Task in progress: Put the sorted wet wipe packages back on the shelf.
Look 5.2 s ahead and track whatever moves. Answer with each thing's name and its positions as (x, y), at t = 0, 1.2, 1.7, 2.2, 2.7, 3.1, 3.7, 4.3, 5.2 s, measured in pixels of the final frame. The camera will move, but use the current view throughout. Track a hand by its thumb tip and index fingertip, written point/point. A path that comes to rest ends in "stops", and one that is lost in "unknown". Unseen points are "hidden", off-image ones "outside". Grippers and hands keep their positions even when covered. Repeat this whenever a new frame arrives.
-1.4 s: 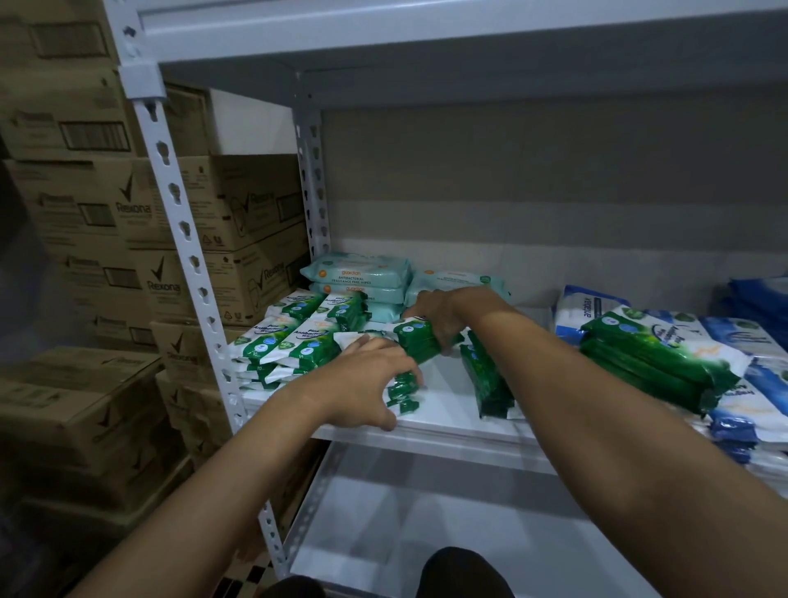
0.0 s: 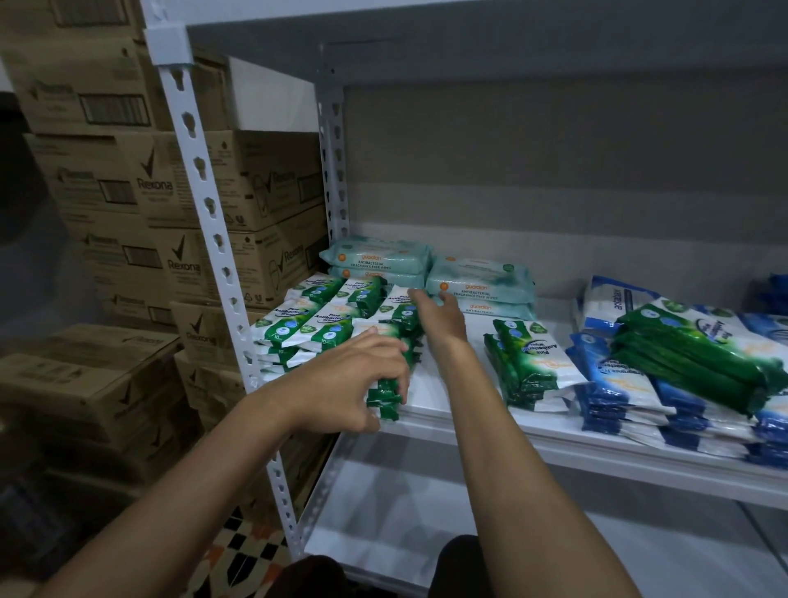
stack of small green wipe packs: (384, 370) (383, 365) (384, 355) (385, 353) (380, 340) stops
stack of small green wipe packs: (400, 313) (395, 308) (393, 301) stops
stack of small green wipe packs: (533, 363) (533, 363) (533, 363) (533, 363) (533, 363) (533, 363) (533, 363) (533, 363) (545, 377)
stack of small green wipe packs: (698, 353) (698, 353) (698, 353) (698, 353) (698, 353) (698, 353) (698, 353) (698, 353) (679, 351)
left hand: (383, 417)/(404, 399) (379, 413)/(412, 355) (390, 393)/(399, 329) (397, 383)/(390, 310) (363, 378)/(371, 333) (366, 376)/(371, 336) (368, 383)/(369, 334) (381, 359)/(393, 327) (497, 362)/(574, 358)
right hand: (409, 287)/(436, 290) (437, 298)/(444, 303) (417, 295)/(420, 299) (399, 290)/(414, 282) (420, 293)/(414, 299) (421, 328)/(418, 327) (403, 339)/(404, 334) (440, 302)/(431, 296) (678, 395)/(658, 291)

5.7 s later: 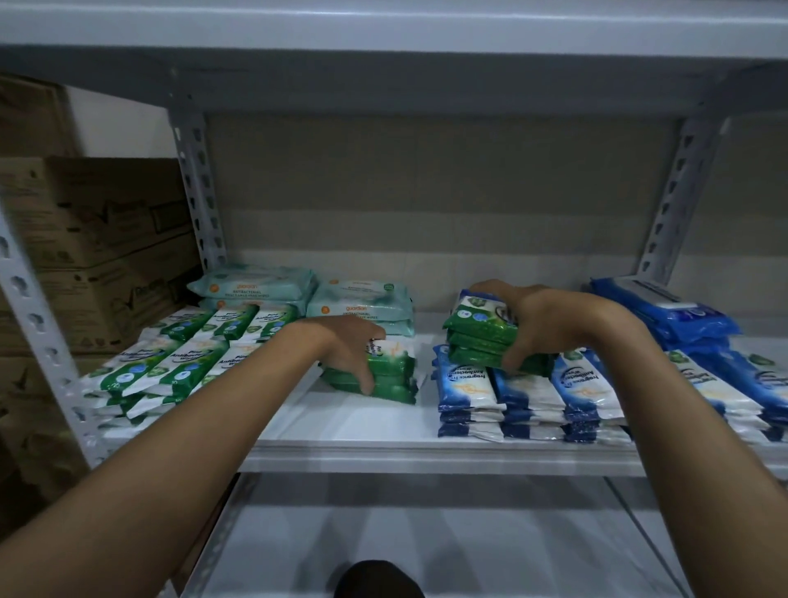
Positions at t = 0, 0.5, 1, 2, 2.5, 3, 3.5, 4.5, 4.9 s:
stack of small green wipe packs: (379, 370) (341, 336) (320, 336) (320, 336) (319, 335) (312, 328) (306, 326) stops
stack of small green wipe packs: (492, 333) (422, 329) (329, 404) (300, 403) (291, 389) (290, 387) (292, 384) (293, 382) (285, 386)
left hand: (372, 387)/(382, 330) (347, 335)/(325, 295) (332, 305)/(327, 307) (279, 445)/(282, 401) (287, 430)/(294, 370) (293, 425)/(289, 362) (291, 422)/(289, 358) (268, 412)/(250, 376) (249, 431)/(245, 381)
right hand: (507, 370)/(469, 289) (460, 356)/(418, 312) (369, 391)/(307, 377) (325, 385)/(348, 359) (329, 326)/(353, 323) (306, 321)/(332, 313) (321, 317)/(327, 323) (309, 341)/(321, 351) (281, 368)/(292, 350)

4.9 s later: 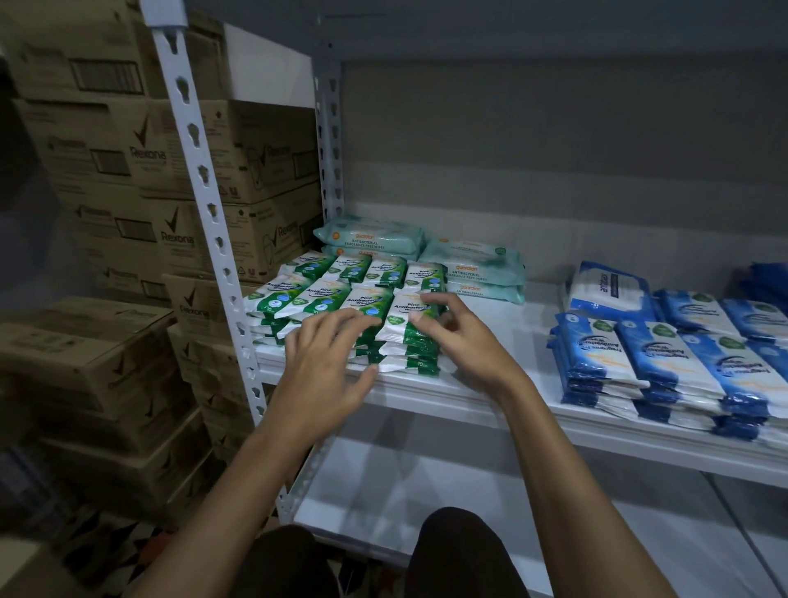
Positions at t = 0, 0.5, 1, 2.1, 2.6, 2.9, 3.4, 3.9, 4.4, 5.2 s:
stack of teal wipe packs: (474, 268) (474, 268) (474, 268) (474, 268) (474, 268) (474, 268) (474, 268) (474, 268) (474, 268) (455, 258)
left hand: (377, 365)/(377, 320) (331, 307)/(315, 284) (341, 274)/(315, 257) (352, 278)/(325, 259) (331, 254)/(311, 249) (361, 350)/(365, 301) (341, 342)/(360, 301) (383, 296)/(366, 289) (394, 293)/(391, 277) (393, 280)/(384, 270)
right hand: (412, 312)/(417, 299) (393, 360)/(407, 303) (407, 287)/(435, 268) (441, 263)/(435, 280) (469, 262)/(448, 289) (406, 325)/(430, 284) (378, 351)/(394, 309) (421, 273)/(448, 266) (427, 264)/(431, 275) (480, 255)/(490, 260)

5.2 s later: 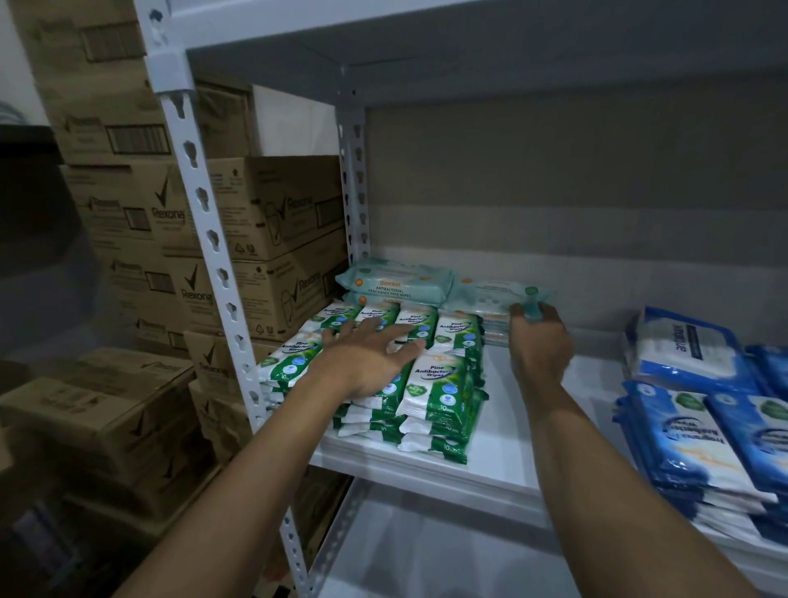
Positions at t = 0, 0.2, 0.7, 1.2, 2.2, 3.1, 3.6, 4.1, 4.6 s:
left hand: (422, 340)/(413, 324) (419, 335)/(404, 322) (407, 296)/(409, 271) (405, 290)/(404, 273) (421, 286)/(410, 268) (388, 346)/(392, 330) (360, 346)/(364, 330) (342, 350)/(350, 342) (321, 409)/(344, 345)
right hand: (522, 304)/(533, 307) (517, 303)/(536, 306) (510, 299)/(534, 294) (506, 300)/(534, 293) (499, 300)/(556, 308) (438, 324)/(469, 319) (430, 368)/(446, 341) (469, 356)/(481, 351) (413, 418)/(432, 374)

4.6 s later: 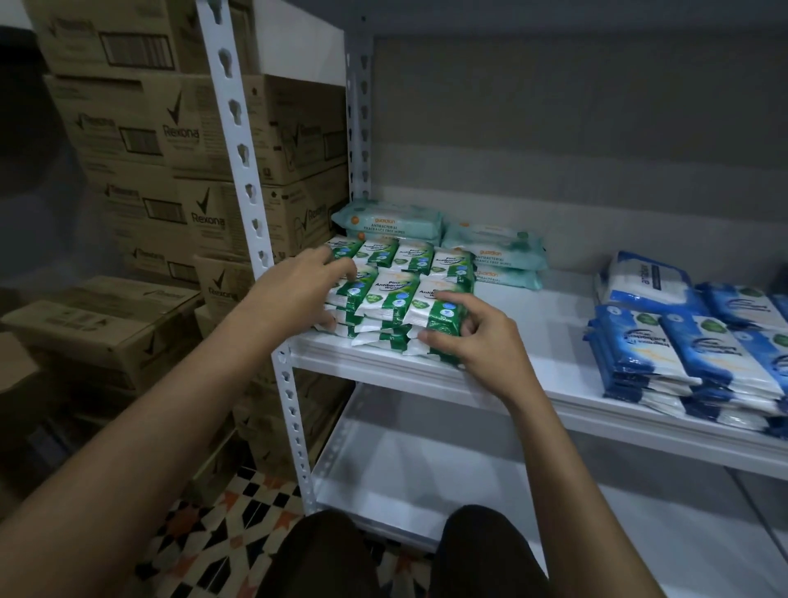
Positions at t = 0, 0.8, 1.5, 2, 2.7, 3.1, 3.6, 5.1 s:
stack of small blue wipe packs: (741, 306) (741, 306) (741, 306) (741, 306) (741, 306) (749, 303) (758, 301) (538, 278)
stack of small blue wipe packs: outside outside outside outside outside outside outside (698, 219)
left hand: (334, 324)/(355, 269) (370, 273)/(384, 243) (398, 270)/(382, 252) (392, 265)/(368, 248) (483, 197)/(482, 225) (635, 236)/(625, 256) (774, 313)/(749, 294) (585, 294)/(558, 221)
right hand: (421, 327)/(436, 293) (468, 268)/(489, 260) (462, 273)/(453, 285) (458, 269)/(457, 259) (541, 254)/(530, 264) (761, 291)/(738, 294) outside (691, 255)/(730, 201)

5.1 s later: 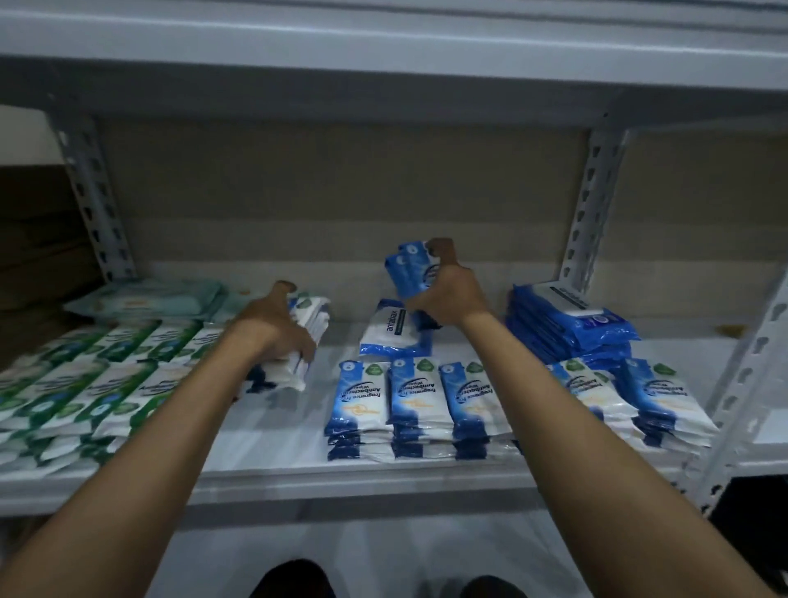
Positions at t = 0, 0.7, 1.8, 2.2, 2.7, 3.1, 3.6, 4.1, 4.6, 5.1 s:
stack of small blue wipe packs: (293, 343) (271, 393) (243, 381) (243, 381) (243, 381) (243, 381) (243, 381) (243, 381) hidden hidden
stack of small blue wipe packs: (415, 271) (317, 337) (310, 349) stops
stack of large blue Antabax packs: (570, 324) (570, 324) (570, 324) (559, 326) (520, 321) (520, 319) (527, 319) (530, 321) (535, 314) (541, 307)
left hand: (315, 357)/(294, 289) (280, 374)/(247, 331) (408, 327)/(387, 310) (465, 326)/(436, 301) (493, 331)/(480, 284) (496, 333)/(482, 295) (514, 343)/(487, 301) (510, 344)/(486, 302) (516, 347)/(495, 301) (528, 328)/(495, 292)
right hand: (403, 305)/(427, 257) (329, 357)/(312, 309) (453, 313)/(453, 304) (534, 337)/(574, 293) (531, 352)/(519, 289) (550, 335)/(550, 275) (548, 350)/(557, 302) (553, 359)/(562, 309) (577, 337)/(566, 288) (565, 314)/(589, 287)

